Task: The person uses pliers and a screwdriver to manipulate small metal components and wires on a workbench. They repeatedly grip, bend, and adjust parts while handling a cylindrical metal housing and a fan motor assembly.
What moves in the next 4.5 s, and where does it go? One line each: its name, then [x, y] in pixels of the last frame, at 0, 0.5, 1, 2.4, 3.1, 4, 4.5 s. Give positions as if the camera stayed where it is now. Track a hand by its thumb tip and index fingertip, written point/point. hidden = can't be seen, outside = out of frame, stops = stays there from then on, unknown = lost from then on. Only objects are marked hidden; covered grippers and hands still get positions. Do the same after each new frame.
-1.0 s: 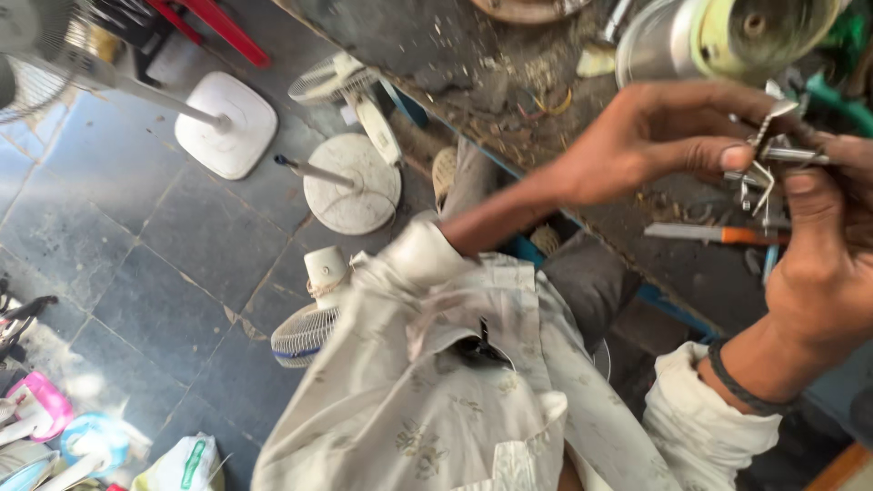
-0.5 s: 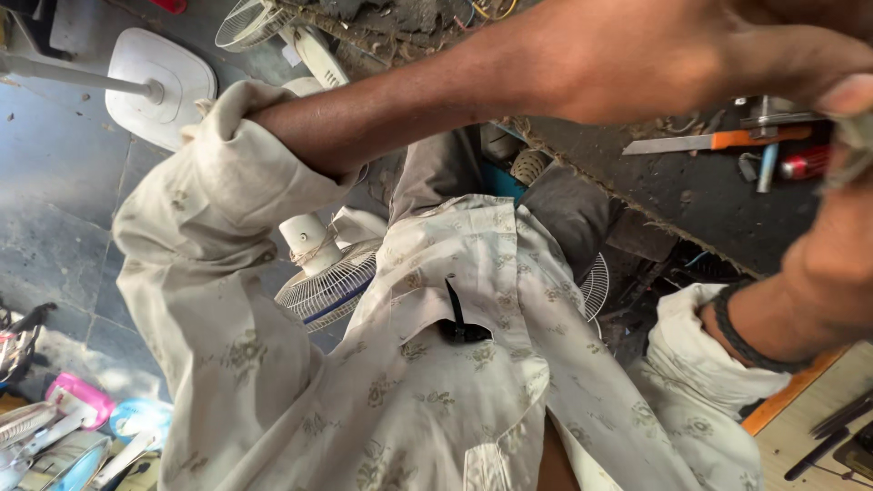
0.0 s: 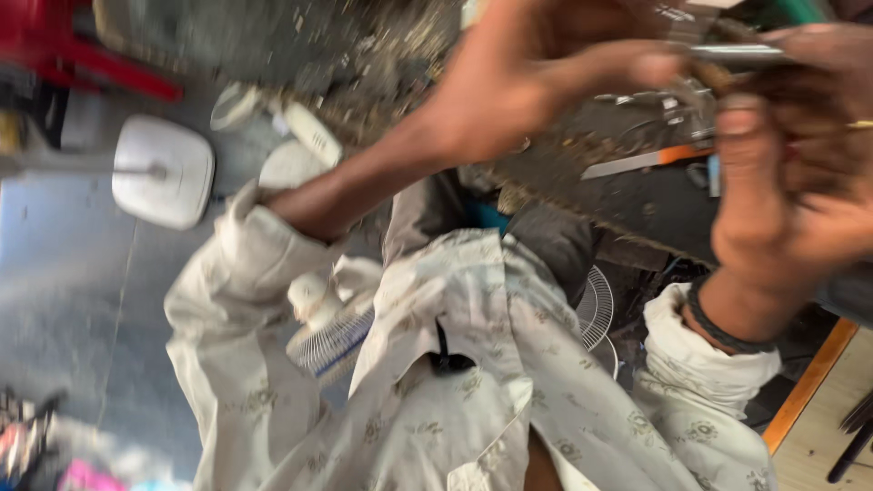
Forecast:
metal mixer blade with shaft: [723, 61] outside outside outside outside outside hidden
left hand: [646, 69]/[653, 43] [509, 0]/outside outside outside outside outside [724, 15]/outside
right hand: [761, 137]/[782, 90] [776, 42]/outside outside outside outside outside outside

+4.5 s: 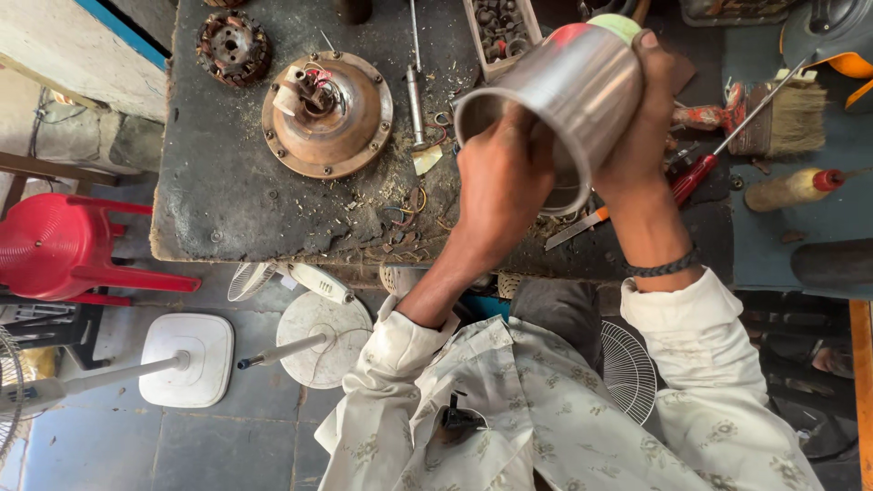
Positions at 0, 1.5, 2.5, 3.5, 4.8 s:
metal mixer blade with shaft: hidden hidden [302, 138] [316, 138] [410, 163]
steel mixer jar with pale green base: [552, 109] [472, 194] [517, 112] [478, 167] [478, 167]
left hand: [537, 151]/[524, 113] [426, 162]/[440, 136] [295, 159]/[288, 127] [297, 157]/[301, 129] [392, 167]/[404, 146]
right hand: [659, 38]/[589, 38] [622, 139]/[647, 150] [495, 121]/[515, 80] [419, 233]/[409, 218] [428, 165]/[424, 143]

